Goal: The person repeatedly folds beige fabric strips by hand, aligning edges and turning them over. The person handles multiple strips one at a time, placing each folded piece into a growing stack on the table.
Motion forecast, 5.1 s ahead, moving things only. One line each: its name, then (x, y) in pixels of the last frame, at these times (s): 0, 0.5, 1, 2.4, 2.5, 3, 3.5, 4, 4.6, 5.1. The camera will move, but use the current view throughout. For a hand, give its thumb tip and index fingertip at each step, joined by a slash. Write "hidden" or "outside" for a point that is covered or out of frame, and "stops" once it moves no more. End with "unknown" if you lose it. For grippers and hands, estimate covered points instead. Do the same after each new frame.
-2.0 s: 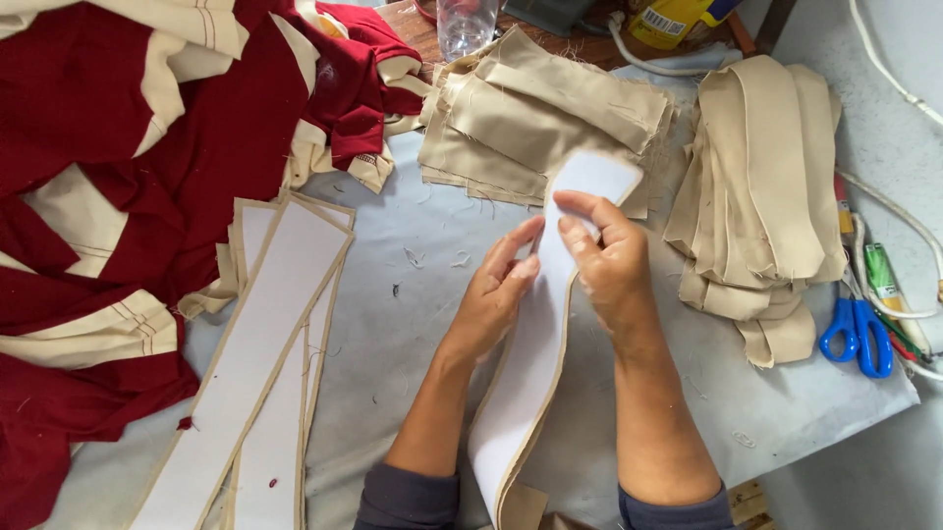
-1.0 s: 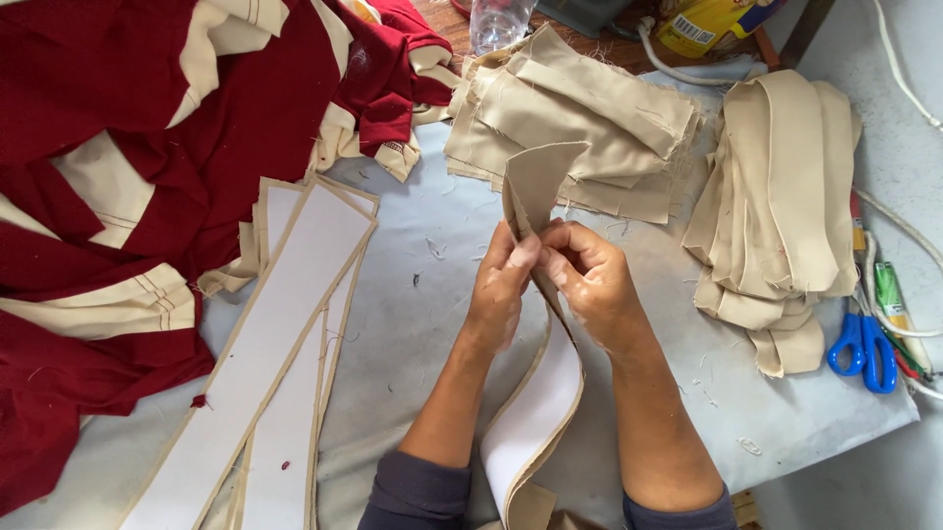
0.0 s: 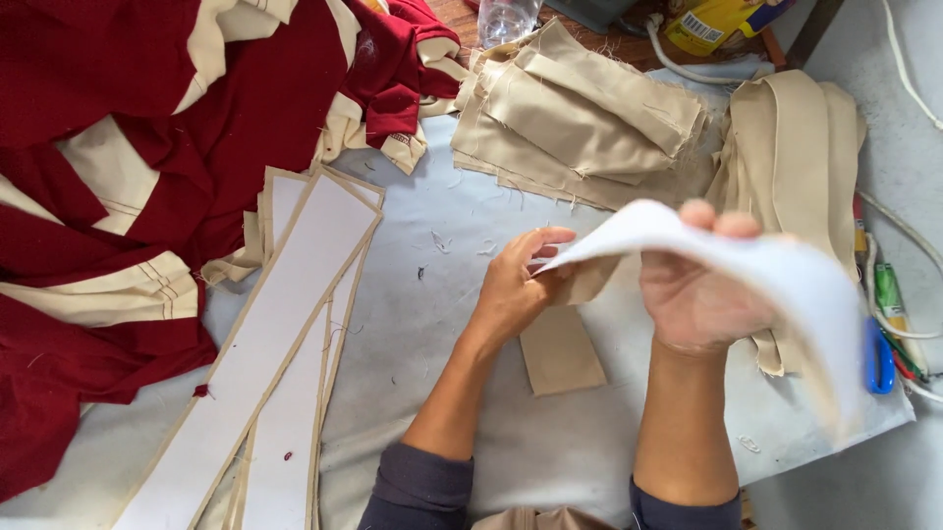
beige fabric strip with white interfacing: (648, 236) (520, 297) (496, 305) (530, 349) (530, 353) (545, 352) (567, 352) (575, 358) (582, 369) (560, 366)
left hand: (570, 267)/(574, 242) (481, 217)/(481, 197) (438, 224)/(390, 204) (520, 233)/(518, 231) (522, 242)/(520, 236) (517, 236)/(518, 234) (529, 264)/(528, 245) (524, 246)/(516, 229) (533, 256)/(524, 224) (497, 228)/(490, 224)
right hand: (788, 263)/(772, 237) (612, 269)/(568, 195) (500, 309)/(479, 281) (532, 226)/(508, 227) (534, 235)/(516, 233) (528, 252)/(517, 249) (563, 214)/(556, 229) (524, 249)/(541, 244) (508, 275)/(508, 277) (515, 274)/(508, 282)

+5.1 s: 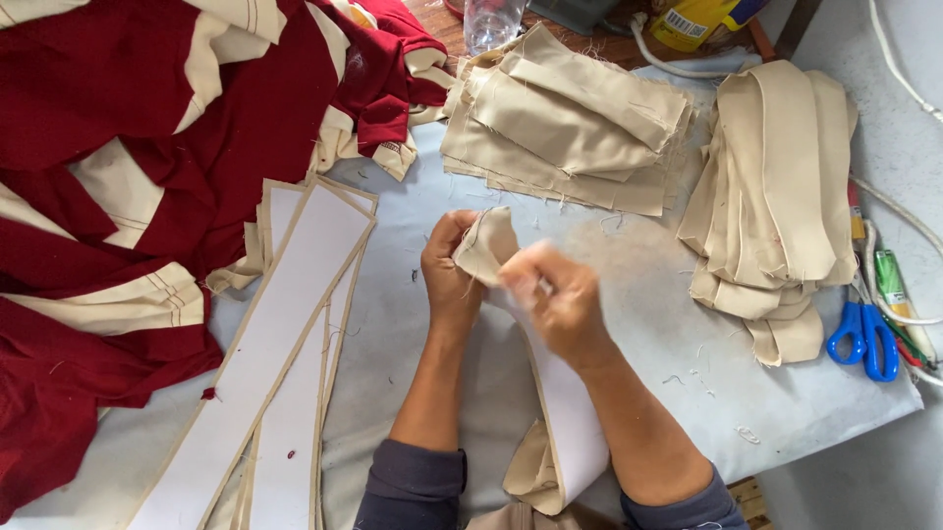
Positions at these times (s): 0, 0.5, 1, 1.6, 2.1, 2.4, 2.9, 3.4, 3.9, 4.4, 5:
beige fabric strip with white interfacing: (557, 361) (557, 369) (546, 365) (554, 368) (571, 373) (551, 377) (564, 367) (563, 372) (566, 371) (510, 389) (496, 386)
left hand: (493, 227)/(486, 223) (501, 222)/(508, 205) (567, 279)/(539, 241) (565, 267)/(549, 251) (527, 230)/(538, 227) (483, 213)/(503, 210) (549, 255)/(550, 248) (529, 250)/(538, 257) (519, 239)/(529, 243) (516, 228)/(537, 268) (523, 242)/(557, 253)
right hand: (509, 271)/(503, 279) (514, 247)/(526, 243) (555, 223)/(553, 232) (548, 249)/(546, 240) (594, 224)/(590, 212) (571, 245)/(555, 249) (603, 218)/(592, 224) (637, 245)/(580, 214) (637, 226)/(624, 245) (596, 248)/(583, 232) (602, 263)/(590, 282)

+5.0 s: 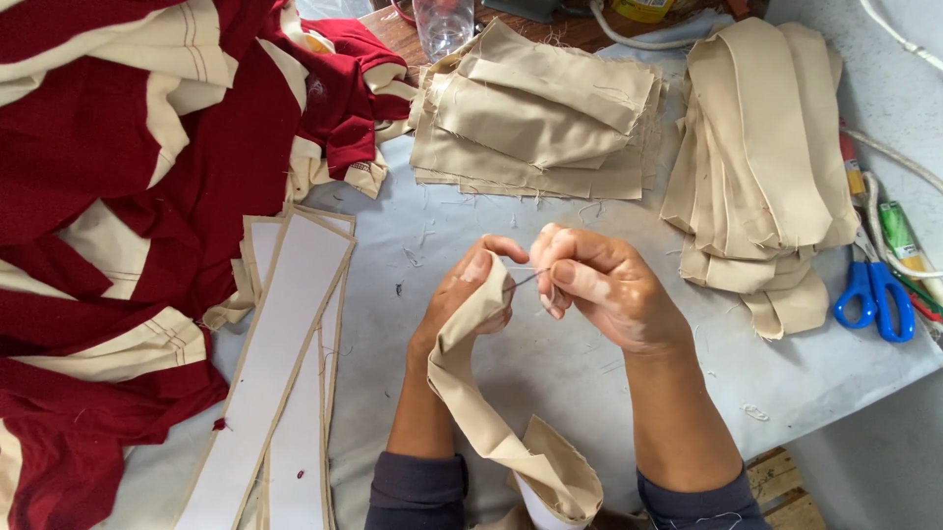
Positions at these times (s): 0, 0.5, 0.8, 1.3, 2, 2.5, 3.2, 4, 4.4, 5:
beige fabric strip with white interfacing: (469, 400) (532, 390) (542, 384) (531, 363) (572, 383) (696, 278) (484, 323) (522, 375) stops
left hand: (487, 249)/(524, 255) (505, 249)/(516, 275) (506, 250)/(515, 276) (421, 241)/(440, 241) (409, 242)/(513, 222) (468, 240)/(489, 310) (460, 242)/(425, 196) (494, 254)/(499, 216) (530, 267)/(533, 241) (501, 256)/(508, 257)
right hand: (555, 265)/(546, 286) (598, 235)/(606, 252) (636, 216)/(642, 231) (556, 318)/(529, 220) (528, 314)/(537, 304) (697, 301)/(721, 263) (524, 342)/(477, 344) (547, 262)/(536, 243) (570, 243)/(556, 237) (550, 224)/(546, 252)

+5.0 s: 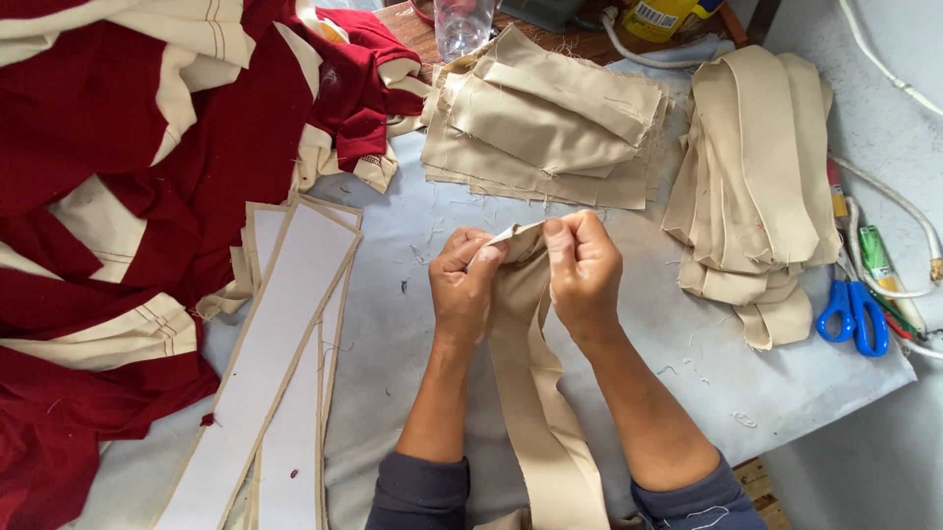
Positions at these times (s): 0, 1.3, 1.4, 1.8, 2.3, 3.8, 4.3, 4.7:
beige fabric strip with white interfacing: (528, 368) (560, 374) (564, 375) (568, 388) (537, 366) (547, 382) stops
left hand: (506, 248)/(513, 250) (549, 277)/(535, 277) (549, 278)/(537, 279) (552, 305)/(556, 273) (484, 226)/(504, 224) (512, 246)/(506, 256) (502, 243)/(497, 256) (498, 247)/(494, 259)
right hand: (557, 219)/(551, 246) (563, 197)/(565, 247) (564, 196)/(566, 247) (532, 208)/(549, 253) (542, 205)/(520, 224) (538, 255)/(550, 281) (562, 240)/(542, 236) (583, 240)/(577, 248)

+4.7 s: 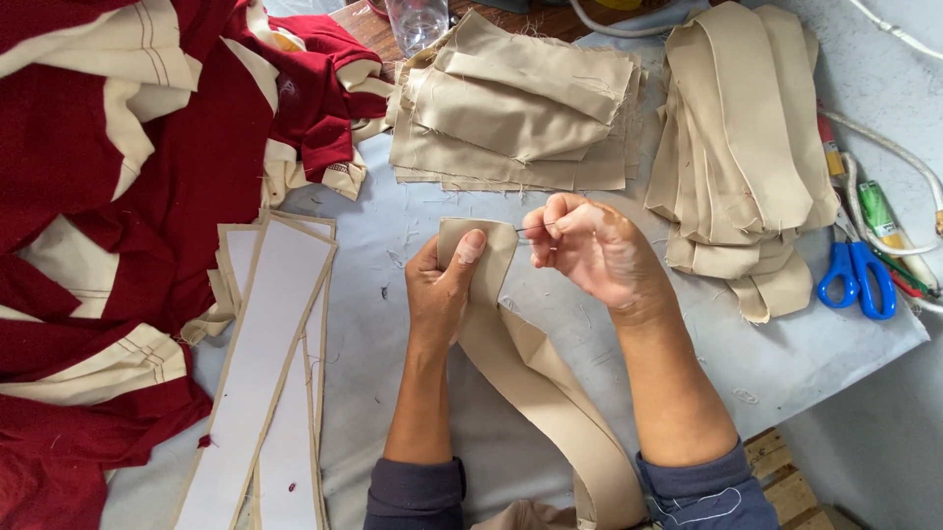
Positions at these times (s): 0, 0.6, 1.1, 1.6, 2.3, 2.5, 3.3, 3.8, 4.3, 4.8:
beige fabric strip with white interfacing: (530, 375) (529, 376) (543, 379) (509, 341) (501, 314) (495, 311) (465, 279) (456, 296) (588, 145) (753, 151)
left hand: (477, 239)/(476, 252) (473, 235)/(474, 251) (506, 249)/(503, 262) (357, 221)/(391, 220) (399, 227)/(421, 237) (399, 230)/(416, 241) (420, 217)/(423, 226) (388, 231)/(429, 204) (411, 218)/(369, 191) (454, 219)/(438, 193)
right hand: (557, 225)/(553, 233) (569, 222)/(558, 228) (604, 209)/(617, 214) (498, 299)/(480, 247) (502, 276)/(493, 230) (496, 305)/(491, 239) (489, 289)/(481, 276) (446, 312)/(458, 334) (645, 199)/(634, 195) (776, 154)/(805, 128)

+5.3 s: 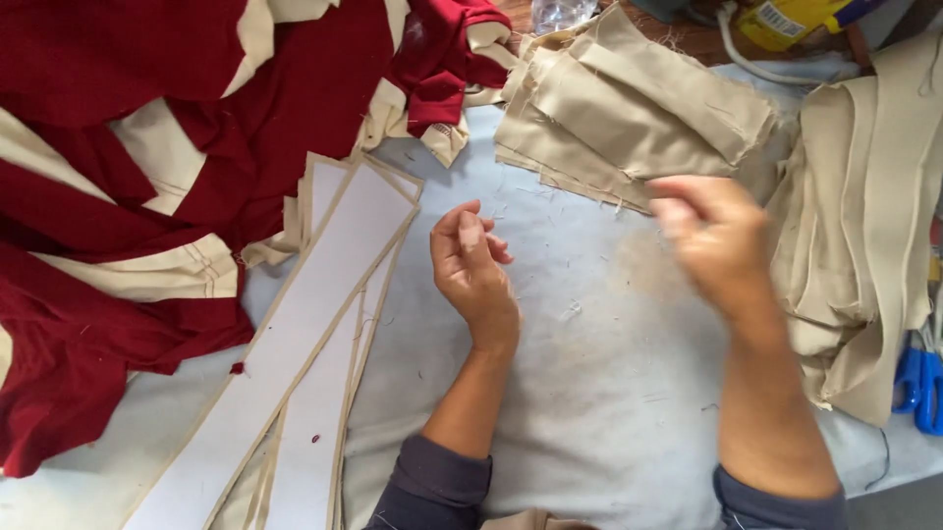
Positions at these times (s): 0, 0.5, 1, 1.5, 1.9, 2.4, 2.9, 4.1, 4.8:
beige fabric strip with white interfacing: (287, 339) (287, 339) (254, 365) (427, 244) (611, 323) (605, 332) (612, 328) (634, 326) (581, 353)
left hand: (473, 219)/(481, 207) (447, 211)/(458, 192) (442, 213)/(458, 194) (432, 219)/(430, 211) (620, 249)/(613, 232) (578, 223)/(592, 228) (578, 223)/(592, 227) (591, 223)/(572, 192) (577, 212)/(568, 203)
right hand: (668, 203)/(662, 188) (378, 223)/(395, 177) (396, 195)/(404, 187) (676, 282)/(668, 276) (670, 236)/(657, 235) (650, 250)/(645, 247) (648, 262)/(649, 268) (623, 290)/(613, 256) (599, 307)/(608, 327)

